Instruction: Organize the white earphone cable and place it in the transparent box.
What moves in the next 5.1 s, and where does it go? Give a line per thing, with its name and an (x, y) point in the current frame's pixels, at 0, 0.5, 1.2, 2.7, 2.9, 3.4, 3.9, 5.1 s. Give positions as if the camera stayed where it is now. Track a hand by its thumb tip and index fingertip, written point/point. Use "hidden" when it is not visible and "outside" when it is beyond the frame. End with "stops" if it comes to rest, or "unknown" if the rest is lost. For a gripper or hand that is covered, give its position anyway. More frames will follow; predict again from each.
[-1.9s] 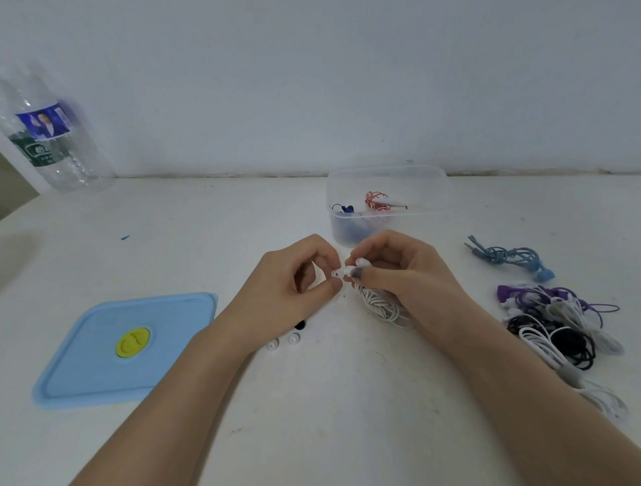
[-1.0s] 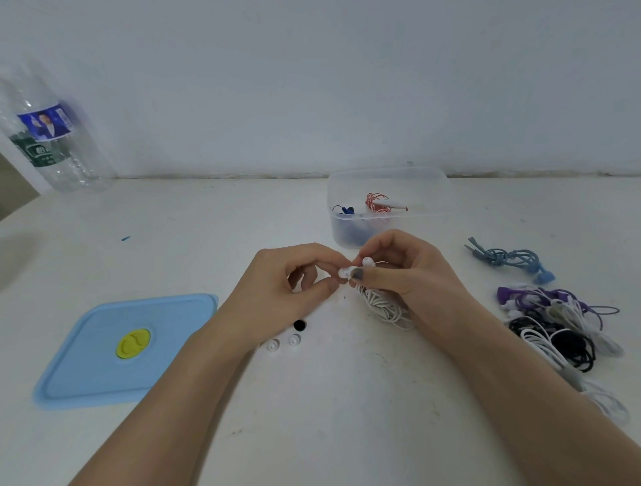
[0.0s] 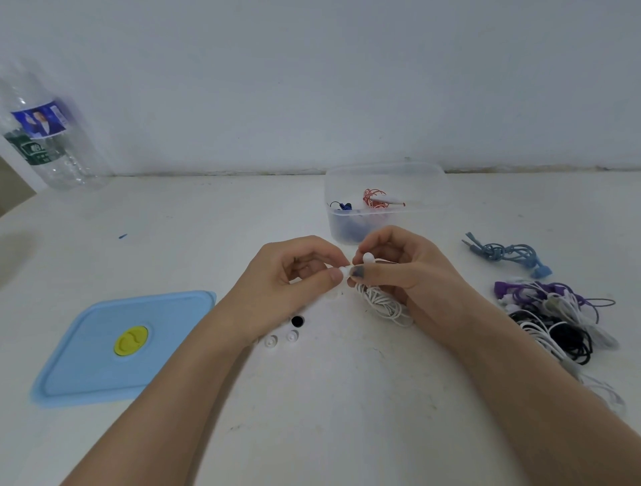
white coiled earphones: (380, 299) (381, 300) (389, 214) hidden hidden hidden hidden (358, 206)
white earphones with loose loops: hidden hidden hidden hidden hidden (479, 287) (460, 246) (372, 319)
left hand: (339, 270)/(343, 270) (334, 269)/(343, 267) (326, 198)/(332, 186) (440, 364)/(437, 347) (438, 369)/(439, 347) (427, 326)/(431, 298) (462, 338)/(456, 298) (309, 266)/(312, 281)
right hand: (352, 278)/(358, 252) (354, 281)/(358, 254) (370, 177)/(381, 165) (525, 369)/(499, 342) (528, 356)/(510, 340) (467, 273)/(472, 266) (459, 214)/(438, 205) (322, 271)/(316, 276)

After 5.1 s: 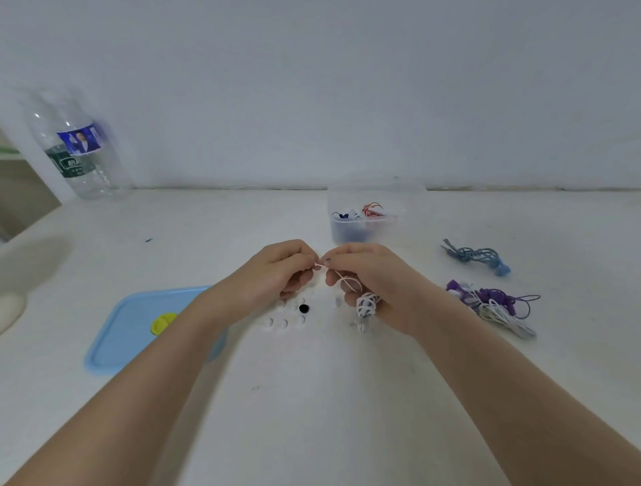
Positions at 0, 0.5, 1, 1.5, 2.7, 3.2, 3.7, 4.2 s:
left hand: (314, 261)/(316, 273) (295, 252)/(307, 259) (289, 303)/(290, 302) (293, 292)/(295, 300) (307, 260)/(311, 266) (316, 267)/(316, 264) (320, 263)/(323, 262) (321, 265)/(323, 260)
right hand: (324, 264)/(320, 269) (332, 265)/(323, 259) (334, 259)/(328, 258) (332, 260)/(326, 258) (326, 263)/(326, 262) (327, 262)/(329, 263) (329, 260)/(328, 259) (332, 259)/(332, 259)

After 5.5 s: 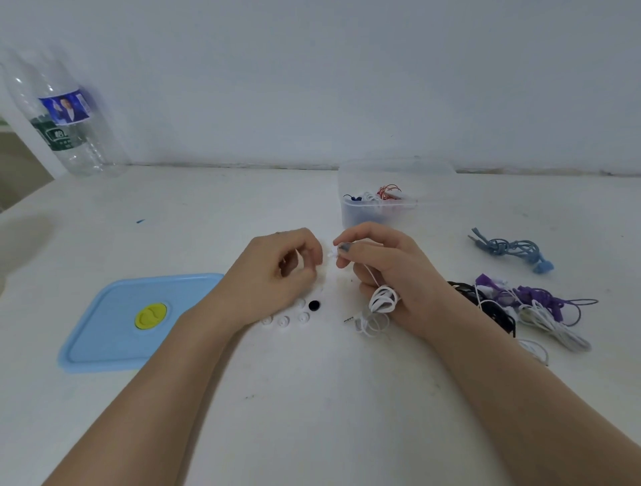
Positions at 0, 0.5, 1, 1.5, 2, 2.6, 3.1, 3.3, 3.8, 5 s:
white earphones with loose loops: (381, 300) (379, 298) (376, 298) (378, 297) (386, 300) (389, 303) (390, 301) (391, 301) (386, 293) (367, 195)
white ear tip: hidden hidden (323, 261) (327, 256) (333, 259) (334, 260) (335, 253) (335, 254) (339, 247) hidden
left hand: (311, 268)/(319, 269) (319, 272)/(321, 272) (321, 262)/(317, 260) (330, 260)/(328, 256) (333, 266)/(331, 255) (338, 266)/(334, 252) (333, 255)/(337, 250) (333, 253)/(337, 252) (339, 248)/(339, 248) (345, 146)/(343, 159)
right hand: (341, 253)/(336, 247) (342, 254)/(338, 249) (340, 256)/(335, 253) (341, 254)/(339, 253) (344, 258)/(344, 256) (344, 258)/(343, 258) (350, 255)/(346, 254) (350, 256)/(346, 255) (348, 243)/(349, 242) (384, 166)/(361, 168)

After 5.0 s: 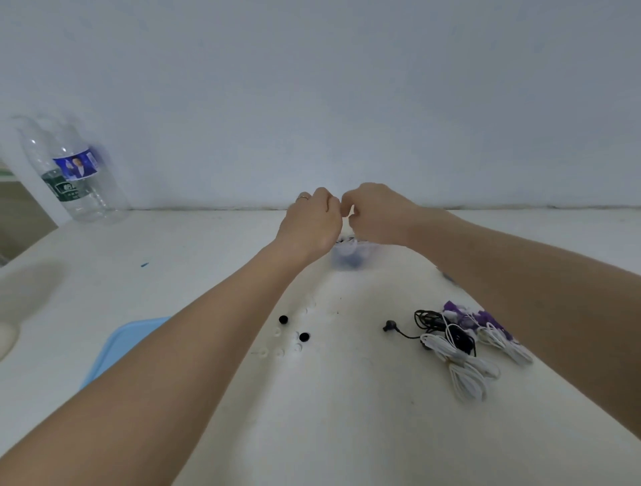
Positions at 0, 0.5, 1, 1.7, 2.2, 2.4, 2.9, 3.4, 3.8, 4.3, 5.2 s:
white earphones with gray strap: (459, 356) (447, 347) (453, 310) (428, 289) (375, 305) (367, 300) (372, 297) (376, 291) (392, 283) stops
white ear tip: hidden hidden hidden hidden hidden hidden hidden (308, 314) (346, 285) (345, 286) (352, 292)
left hand: (328, 198)/(327, 207) (409, 334)/(414, 315) (421, 341)/(417, 316) (394, 293)/(389, 310) (335, 313)/(332, 301) (317, 304)/(320, 295) (298, 331)/(304, 331) (305, 314)/(306, 315) (348, 292)/(347, 287) (343, 295)/(344, 288) (351, 295)/(351, 291)
right hand: (361, 214)/(342, 214) (449, 341)/(448, 333) (456, 316)/(460, 310) (431, 284)/(406, 279) (342, 305)/(333, 307) (340, 305)/(330, 297) (334, 294)/(340, 311) (350, 302)/(336, 298) (357, 286)/(359, 283) (352, 286)/(355, 285) (359, 286)/(359, 288)

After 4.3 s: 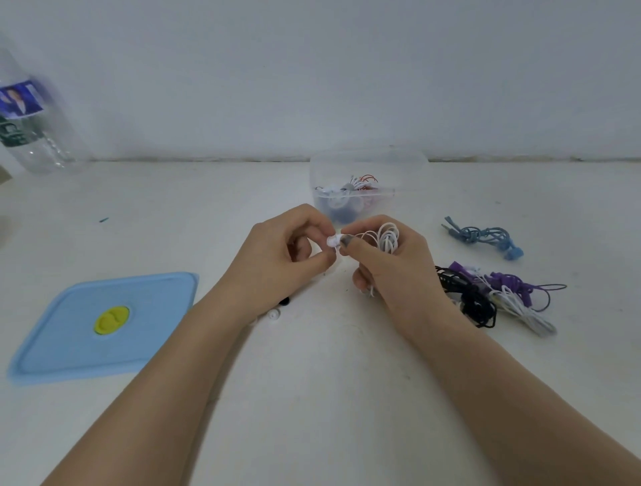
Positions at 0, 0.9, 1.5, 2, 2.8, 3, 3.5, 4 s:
left hand: (330, 252)/(331, 243) (338, 251)/(339, 246) (337, 256)/(342, 246) (333, 246)/(339, 244) (332, 251)/(329, 241) (331, 249)/(328, 238) (284, 284)/(290, 280) (280, 316)/(270, 313)
right hand: (340, 241)/(343, 240) (349, 241)/(348, 242) (350, 241)/(353, 249) (346, 241)/(350, 249) (345, 234)/(348, 238) (337, 244)/(337, 243) (343, 244)/(345, 243) (349, 246)/(332, 236)

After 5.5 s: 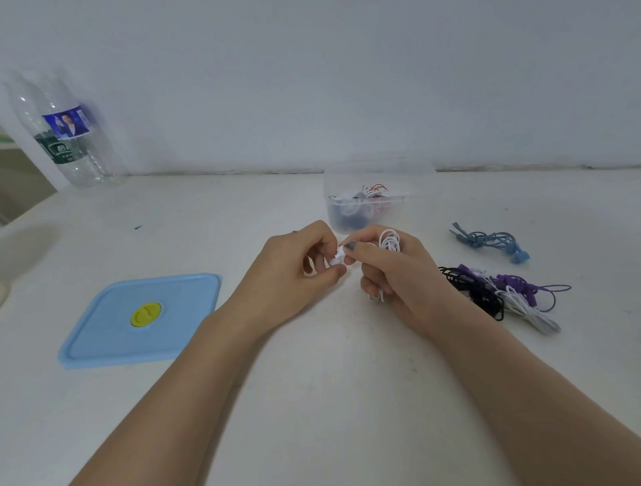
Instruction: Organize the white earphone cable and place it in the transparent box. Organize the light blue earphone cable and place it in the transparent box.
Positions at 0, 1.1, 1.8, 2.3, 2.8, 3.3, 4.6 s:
white earphones with gray strap: (388, 246) (393, 245) (392, 253) (385, 251) (408, 169) (394, 189) (394, 189)
light blue earphones: (489, 240) (489, 240) (489, 240) (489, 240) (489, 240) (489, 240) (383, 253)
left hand: (339, 267)/(331, 260) (340, 264)/(343, 253) (345, 265)/(345, 251) (346, 226)/(350, 224) (373, 163)/(374, 158) (382, 175)/(387, 189) (349, 247)/(345, 266)
right hand: (349, 249)/(347, 249) (351, 245)/(354, 246) (350, 245)/(358, 250) (352, 222)/(348, 223) (399, 139)/(397, 150) (459, 166)/(457, 172) (374, 246)/(375, 243)

